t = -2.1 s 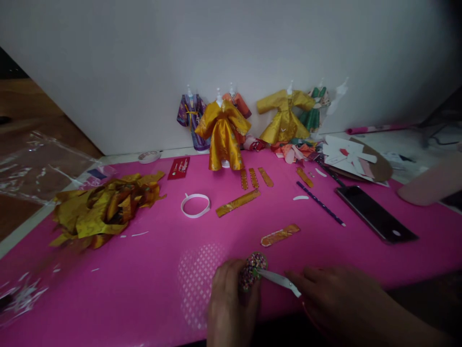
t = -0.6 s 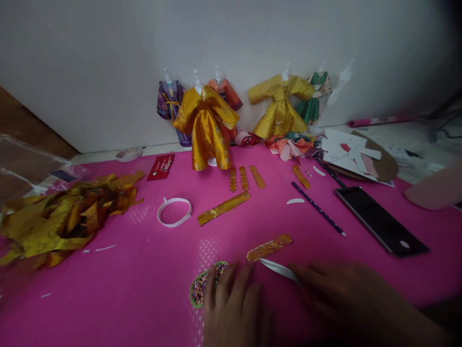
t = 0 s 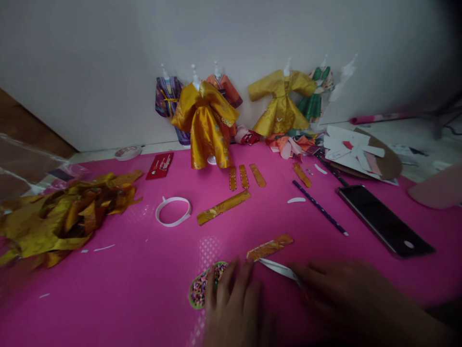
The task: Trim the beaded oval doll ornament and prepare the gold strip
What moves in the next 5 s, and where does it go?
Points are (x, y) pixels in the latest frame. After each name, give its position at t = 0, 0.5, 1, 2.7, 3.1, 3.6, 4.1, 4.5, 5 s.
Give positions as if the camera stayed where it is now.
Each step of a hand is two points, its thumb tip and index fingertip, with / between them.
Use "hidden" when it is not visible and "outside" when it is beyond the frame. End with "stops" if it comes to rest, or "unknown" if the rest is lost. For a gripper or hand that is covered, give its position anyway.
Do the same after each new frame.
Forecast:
beaded oval ornament: (208, 284) (208, 284) (208, 284) (208, 284) (208, 284) (208, 284) (208, 284) (211, 287) (212, 298)
red-handled scissors: (297, 280) (297, 280) (297, 280) (324, 272) (324, 274) (332, 271) (331, 267) (327, 257) (324, 254)
left hand: (254, 303)/(259, 286) (255, 303)/(260, 286) (254, 304)/(258, 285) outside outside unknown
right hand: (314, 288)/(291, 279) (313, 290)/(290, 278) (312, 289)/(289, 279) (318, 278)/(309, 254) (321, 281)/(309, 257) (325, 280)/(313, 256) (325, 276)/(314, 255) (326, 276)/(319, 255) (326, 279)/(319, 254)

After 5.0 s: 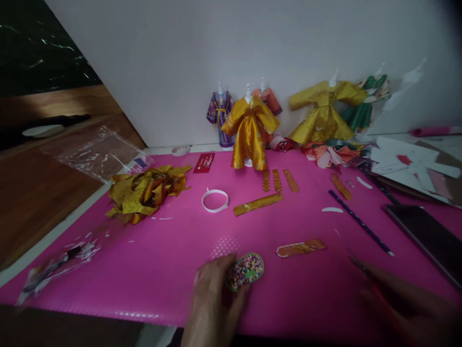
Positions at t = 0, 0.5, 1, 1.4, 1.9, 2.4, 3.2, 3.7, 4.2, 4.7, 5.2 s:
beaded oval ornament: (245, 272) (248, 275) (252, 284) (255, 289) (257, 289) (261, 295) (265, 296) (264, 296) (264, 295) (257, 283) (257, 281)
left hand: (237, 282)/(234, 258) (239, 284)/(236, 262) (239, 286)/(239, 267) (244, 295)/(246, 275) (243, 288)/(247, 273) (246, 299)/(252, 283) (250, 298)/(256, 281) (250, 300)/(256, 283) (251, 298)/(258, 282) (254, 293)/(259, 271) (262, 289)/(269, 273)

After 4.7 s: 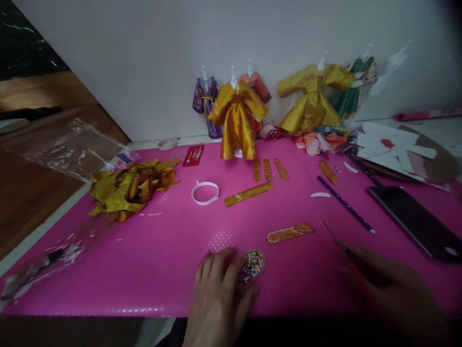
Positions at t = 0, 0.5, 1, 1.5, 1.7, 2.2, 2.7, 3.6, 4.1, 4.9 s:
left hand: (245, 280)/(249, 258) (252, 275)/(259, 259) (248, 274)/(253, 262) (247, 276)/(256, 262) (245, 276)/(253, 264) (239, 272)/(250, 265) (248, 280)/(258, 263) (247, 279)/(253, 263) (248, 276)/(258, 257) (238, 271)/(249, 269)

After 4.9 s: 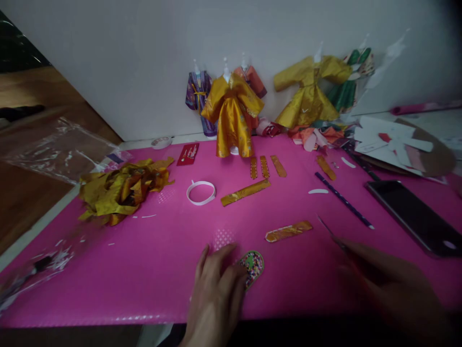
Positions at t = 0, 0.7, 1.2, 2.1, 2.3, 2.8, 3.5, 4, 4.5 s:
left hand: (236, 274)/(247, 271) (248, 285)/(259, 260) (248, 283)/(260, 266) (234, 278)/(248, 268) (233, 275)/(245, 269) (232, 278)/(244, 269) (250, 283)/(258, 262) (242, 278)/(253, 262) (215, 254)/(229, 246)

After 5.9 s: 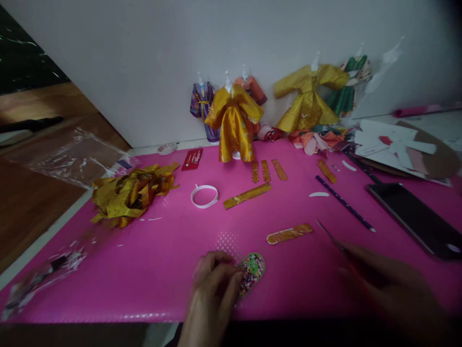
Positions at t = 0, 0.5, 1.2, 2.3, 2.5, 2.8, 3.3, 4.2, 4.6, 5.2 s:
beaded oval ornament: (250, 274) (247, 274) (245, 265) (240, 267) stops
red-handled scissors: (342, 251) (342, 250) (335, 250) (281, 277) (281, 277) (282, 277) (284, 278) stops
left hand: (237, 272)/(242, 279) (245, 285)/(246, 270) (234, 273)/(247, 265) (239, 276)/(242, 261) stops
right hand: (339, 267)/(334, 245) (340, 260)/(333, 245) (337, 260)/(329, 243) (306, 287)/(282, 283) (308, 285)/(280, 280) (313, 283)/(282, 280) stops

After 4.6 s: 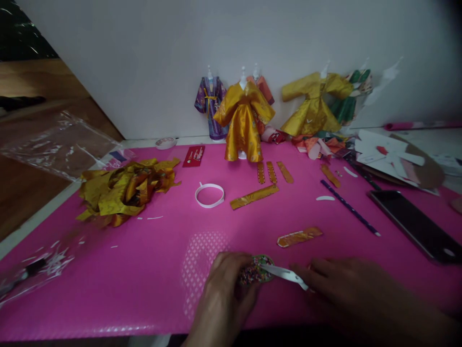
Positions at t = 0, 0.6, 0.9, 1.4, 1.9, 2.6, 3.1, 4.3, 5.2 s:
right hand: (322, 285)/(297, 280) (325, 286)/(296, 282) (325, 285)/(297, 284) (317, 286)/(298, 284) (321, 289)/(302, 290) (325, 285)/(295, 283) (318, 292)/(298, 289) (325, 294)/(304, 292) (323, 293)/(308, 293)

